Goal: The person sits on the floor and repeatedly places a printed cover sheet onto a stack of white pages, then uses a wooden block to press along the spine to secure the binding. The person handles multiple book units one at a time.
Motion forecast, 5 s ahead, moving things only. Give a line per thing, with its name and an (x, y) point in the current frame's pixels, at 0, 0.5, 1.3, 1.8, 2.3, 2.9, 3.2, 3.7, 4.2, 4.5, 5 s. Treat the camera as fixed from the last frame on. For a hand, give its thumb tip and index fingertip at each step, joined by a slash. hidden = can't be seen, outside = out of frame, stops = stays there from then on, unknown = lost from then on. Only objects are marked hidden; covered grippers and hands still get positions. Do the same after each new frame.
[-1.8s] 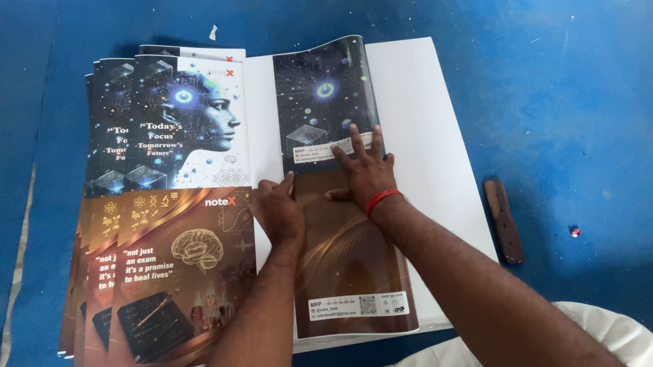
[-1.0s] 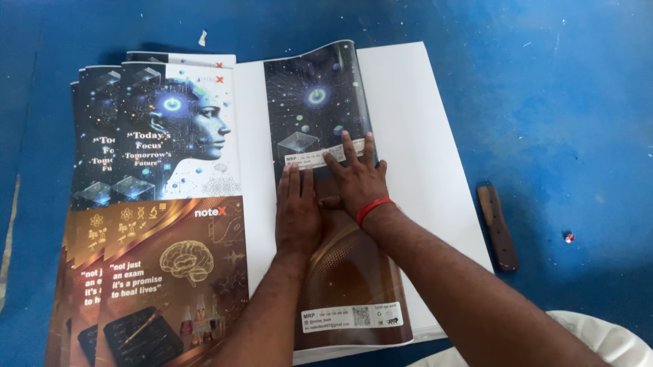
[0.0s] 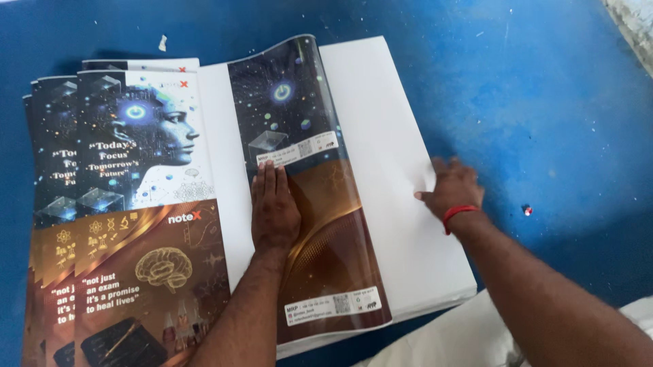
dark wooden block: (461, 208) (455, 205) (352, 164) (336, 161) (345, 153) (349, 182) (351, 189) (355, 202) (357, 214) (359, 221) (363, 237)
left hand: (284, 188)/(278, 166) (286, 187)/(280, 166) (294, 185)/(282, 167) (290, 191)/(291, 166) (299, 187)/(292, 165) stops
right hand: (416, 194)/(433, 163) (424, 202)/(459, 198) (352, 171)/(343, 161) (330, 174)/(315, 156) (337, 167)/(328, 153) (342, 195)/(331, 180) (346, 203)/(333, 186) (343, 216)/(336, 201) (345, 230)/(339, 211) (346, 235)/(341, 219) (347, 254)/(343, 234)

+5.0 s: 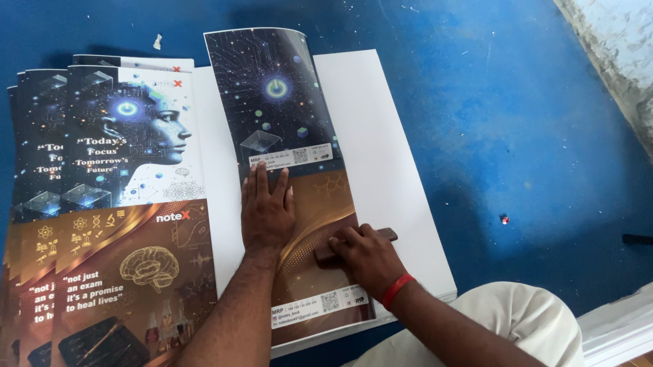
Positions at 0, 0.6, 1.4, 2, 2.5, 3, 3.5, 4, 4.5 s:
folded booklet with printed cover: (293, 180) (294, 181) (293, 182) (292, 181) (292, 181) (292, 189) (285, 200) stops
dark wooden block: (355, 244) (357, 257) (361, 278) (365, 307) (364, 317) (380, 291) (353, 226) (352, 194) (343, 174)
left hand: (290, 189)/(284, 168) (290, 191)/(284, 170) (290, 192)/(283, 171) (289, 191)/(282, 171) (289, 192)/(282, 171) (287, 199)/(283, 177) (295, 206)/(284, 182) (298, 208)/(288, 182) (299, 211)/(289, 184)
right hand: (337, 259)/(332, 239) (347, 270)/(335, 253) (353, 294)/(338, 273) (355, 319)/(347, 308) (354, 331)/(354, 326) (378, 298)/(361, 287) (350, 231)/(351, 221) (353, 191)/(347, 187) (344, 171)/(338, 167)

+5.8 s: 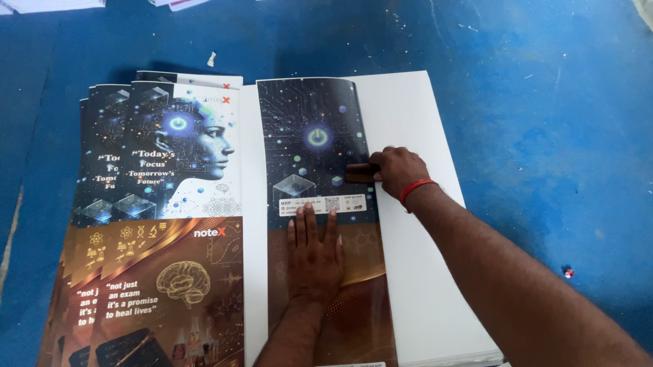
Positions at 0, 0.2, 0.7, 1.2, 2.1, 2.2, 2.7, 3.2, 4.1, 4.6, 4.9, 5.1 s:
dark wooden block: (377, 172) (376, 171) (374, 163) (372, 153) (367, 137) (367, 135) (366, 122) (365, 109) (366, 90) (388, 105) (428, 154) (441, 173)
left hand: (338, 240)/(331, 210) (338, 240)/(330, 210) (337, 241)/(330, 212) (337, 241)/(329, 211) (338, 239)/(330, 210) (339, 238)/(330, 210) (337, 239)/(330, 209) (338, 238)/(330, 208) (338, 237)/(330, 207) (337, 233)/(328, 204) (333, 224)/(326, 196) (336, 226)/(326, 197)
right hand: (376, 176)/(374, 167) (376, 174)/(374, 164) (373, 166)/(373, 157) (372, 155)/(373, 148) (370, 140)/(371, 132) (370, 138)/(370, 130) (369, 125)/(369, 119) (368, 111)/(368, 106) (367, 94)/(372, 89) (384, 108)/(398, 105) (419, 154)/(437, 150) (432, 173)/(448, 169)

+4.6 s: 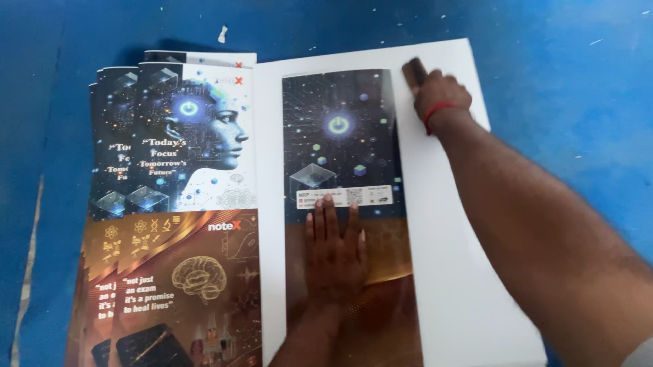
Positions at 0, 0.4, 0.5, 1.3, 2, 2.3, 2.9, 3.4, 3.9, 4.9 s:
folded booklet with printed cover: (345, 219) (344, 220) (345, 223) (352, 234) (376, 203) (375, 203) (373, 209) (369, 208) (374, 207) (365, 242)
dark wooden block: (422, 87) (473, 148) (490, 172) (566, 276) stops
left hand: (361, 234)/(351, 202) (357, 224)/(349, 193) (360, 225)/(350, 194) (412, 274)/(384, 231) (332, 226)/(325, 219) (332, 248)/(323, 243) (330, 251)/(323, 248) (322, 244)/(323, 240) (325, 250)/(327, 245) (333, 211)/(342, 209)
right hand: (417, 89)/(434, 84) (458, 142)/(479, 136) (473, 163)/(492, 158) (461, 243)/(461, 226) (424, 250)/(432, 230) (432, 249)/(441, 226) (438, 252)/(437, 245) (432, 259)/(434, 251) (432, 251)/(429, 246) (366, 316)/(361, 282)

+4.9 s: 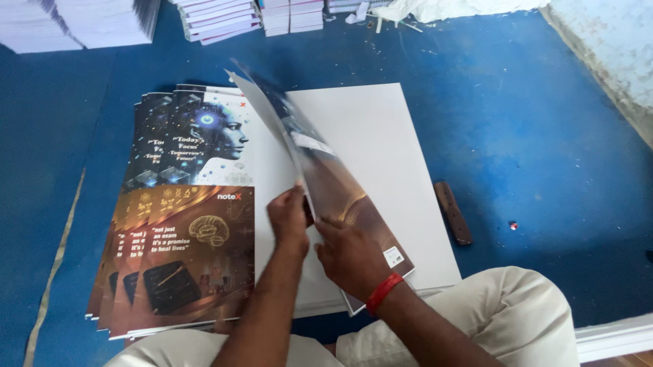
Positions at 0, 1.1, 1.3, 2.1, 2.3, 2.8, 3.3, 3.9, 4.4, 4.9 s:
folded booklet with printed cover: (321, 189) (331, 180) (311, 168) (226, 195) (209, 198) (194, 203) (197, 201) (203, 201) (200, 199) (194, 210)
left hand: (300, 183)/(308, 189) (340, 191)/(320, 190) (333, 171)/(330, 183) (193, 212)/(160, 209) (177, 220)/(143, 222) (169, 224)/(117, 232) (286, 235)/(277, 205) (256, 234)/(254, 208) (224, 223)/(212, 200) (157, 261)/(96, 262)
right hand: (323, 243)/(319, 222) (370, 213)/(373, 184) (330, 219)/(335, 185) (371, 239)/(370, 231) (393, 236)/(392, 227) (409, 232)/(416, 215) (398, 238)/(438, 211) stops

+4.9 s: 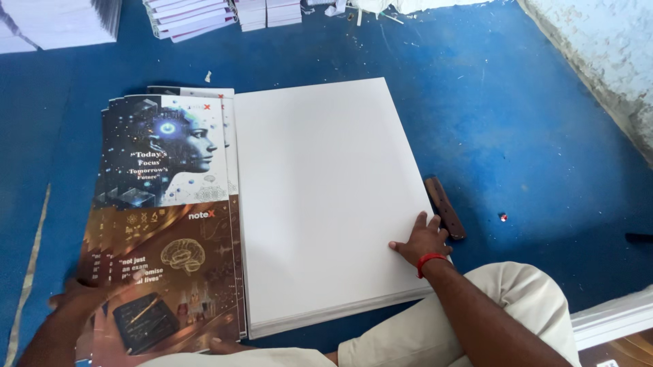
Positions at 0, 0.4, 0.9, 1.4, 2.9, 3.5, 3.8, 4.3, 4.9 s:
folded booklet with printed cover: (168, 221) (164, 219) (162, 220) (120, 233) (104, 243) stops
pile of folded printed booklets: (161, 222) (163, 221) (162, 222) (119, 234) (111, 241) stops
left hand: (129, 280)/(60, 286) (129, 279)/(92, 292) (110, 287)/(84, 299) (123, 305)/(99, 289) (307, 231)/(279, 200) (268, 244)/(240, 239) (260, 240)/(243, 252) (271, 251)/(259, 259) (258, 250)/(251, 261)
right hand: (388, 244)/(425, 212) (388, 245)/(425, 212) (390, 243)/(427, 211) (392, 242)/(428, 210) (390, 242)/(426, 209) (398, 224)/(437, 214) (405, 222)/(426, 221) (409, 217)/(427, 219) (415, 218)/(428, 216)

